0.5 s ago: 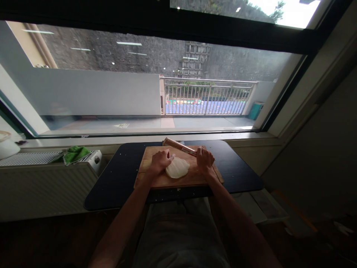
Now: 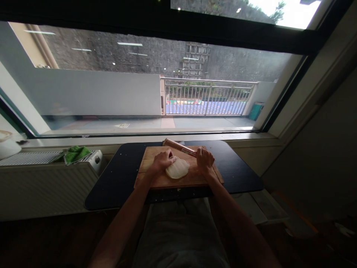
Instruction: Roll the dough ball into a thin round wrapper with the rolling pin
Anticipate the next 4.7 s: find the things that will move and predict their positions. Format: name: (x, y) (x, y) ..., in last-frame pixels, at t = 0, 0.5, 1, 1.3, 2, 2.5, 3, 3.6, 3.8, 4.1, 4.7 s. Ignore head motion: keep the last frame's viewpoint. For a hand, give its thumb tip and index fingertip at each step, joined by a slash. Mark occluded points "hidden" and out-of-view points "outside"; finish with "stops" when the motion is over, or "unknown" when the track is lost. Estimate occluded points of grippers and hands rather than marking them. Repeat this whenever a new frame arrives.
wooden rolling pin: hidden (188, 151) (179, 158) (180, 162) (182, 161) (184, 142) (187, 129) (184, 131) (177, 141) (183, 137) (197, 144)
left hand: (175, 158)/(172, 158) (166, 151)/(165, 155) (157, 139)/(162, 148) (170, 151)/(169, 155) (178, 163)/(171, 163) (178, 154)/(174, 154) (170, 146)/(170, 152) (171, 151)/(170, 155) (170, 152)/(170, 155) (171, 152)/(170, 155) (175, 148)/(175, 157)

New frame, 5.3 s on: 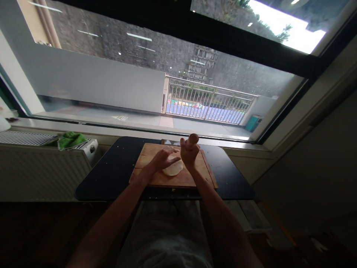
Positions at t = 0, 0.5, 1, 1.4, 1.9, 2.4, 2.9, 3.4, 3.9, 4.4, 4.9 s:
wooden rolling pin: (190, 146) (174, 158) (191, 137) (184, 141) (185, 141) (176, 141) (191, 145) (181, 142) (178, 142) (178, 147) (176, 162)
left hand: (178, 157)/(178, 153) (173, 158)/(175, 159) (169, 150)/(170, 152) (168, 154)/(170, 156) (169, 155)/(170, 157) (169, 155)/(169, 154) (170, 154)/(170, 157) (168, 154)/(170, 155) (167, 155)/(169, 154) (152, 136)/(156, 136) (165, 150)/(163, 155)
right hand: (180, 139)/(185, 148) (166, 152)/(171, 159) (180, 130)/(183, 138) (176, 136)/(181, 142) (176, 135)/(182, 141) (166, 140)/(173, 145) (184, 136)/(189, 144) (169, 139)/(175, 144) (167, 144)/(173, 148) (177, 147)/(177, 149) (178, 156)/(179, 161)

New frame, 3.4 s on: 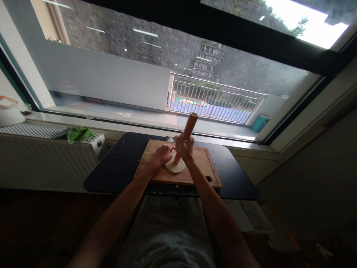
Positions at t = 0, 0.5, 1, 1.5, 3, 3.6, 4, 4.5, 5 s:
wooden rolling pin: (185, 139) (182, 140) (182, 145) (180, 159) (175, 162) (176, 155) (174, 163) (174, 170) (176, 174)
left hand: (172, 151)/(174, 152) (170, 152)/(173, 152) (156, 132)/(161, 133) (169, 147)/(166, 152) (166, 155)/(166, 148) (164, 146)/(162, 135) (167, 155)/(165, 152) (164, 165)/(162, 159) (169, 171)/(167, 157)
right hand: (174, 136)/(179, 141) (172, 141)/(177, 146) (181, 144)/(180, 146) (182, 154)/(183, 158) (192, 157)/(190, 157) (193, 148)/(191, 150) (191, 159)/(190, 161) (193, 164)/(189, 168) (192, 164)/(189, 169)

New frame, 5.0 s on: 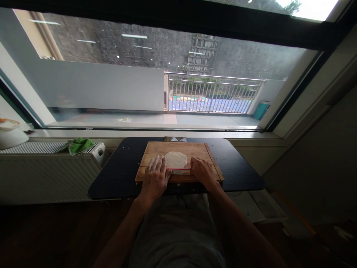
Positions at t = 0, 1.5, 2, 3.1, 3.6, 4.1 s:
wooden rolling pin: (177, 172) (176, 159) (176, 161) (176, 165) (175, 164) (177, 158)
left hand: (170, 170)/(167, 157) (165, 154)/(164, 151) (166, 158)/(165, 158) (167, 161)/(168, 159) (167, 158)/(167, 158) (167, 152)/(165, 147)
right hand: (193, 160)/(191, 166) (193, 152)/(191, 156) (192, 154)/(192, 159) (192, 159)/(193, 163) (193, 158)/(192, 162) (192, 150)/(191, 153)

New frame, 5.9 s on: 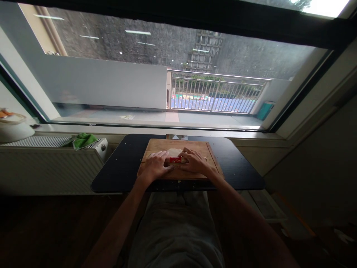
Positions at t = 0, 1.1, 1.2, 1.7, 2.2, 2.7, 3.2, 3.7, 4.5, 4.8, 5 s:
left hand: (173, 165)/(170, 155) (175, 165)/(170, 155) (174, 165)/(170, 156) (172, 164)/(170, 156) (171, 165)/(172, 156) (171, 163)/(174, 158) (170, 165)/(175, 159) (169, 149)/(169, 140) (168, 157)/(167, 153) (168, 153)/(167, 149) (167, 148)/(166, 141)
right hand: (178, 166)/(179, 157) (180, 166)/(178, 157) (180, 166)/(178, 157) (179, 165)/(178, 157) (181, 165)/(176, 157) (182, 163)/(175, 159) (181, 164)/(175, 160) (187, 145)/(185, 141) (189, 156)/(189, 144) (189, 151)/(189, 142) (188, 146)/(188, 138)

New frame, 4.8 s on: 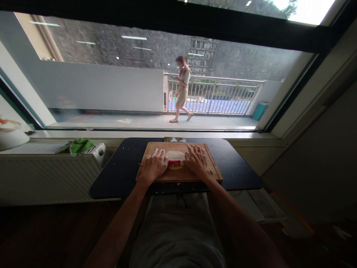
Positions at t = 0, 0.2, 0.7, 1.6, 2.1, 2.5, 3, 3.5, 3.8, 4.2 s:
wooden rolling pin: (176, 163) (176, 159) (176, 158) (176, 158) (177, 160) (176, 156) (177, 158) (176, 159) (178, 157) (179, 155)
left hand: (167, 157)/(166, 153) (166, 152)/(164, 144) (166, 155)/(165, 148) (167, 151)/(165, 145) (168, 155)/(168, 151) (167, 147)/(166, 143) (167, 148)/(167, 145) (168, 149)/(169, 145) (168, 149)/(169, 146) (169, 150)/(170, 148)
right hand: (187, 154)/(188, 144) (186, 149)/(186, 141) (185, 153)/(185, 144) (184, 147)/(186, 139) (186, 156)/(187, 147) (186, 144)/(188, 141) (190, 153)/(190, 144) (188, 159)/(188, 149) (188, 151)/(187, 145) (188, 140)/(188, 135)

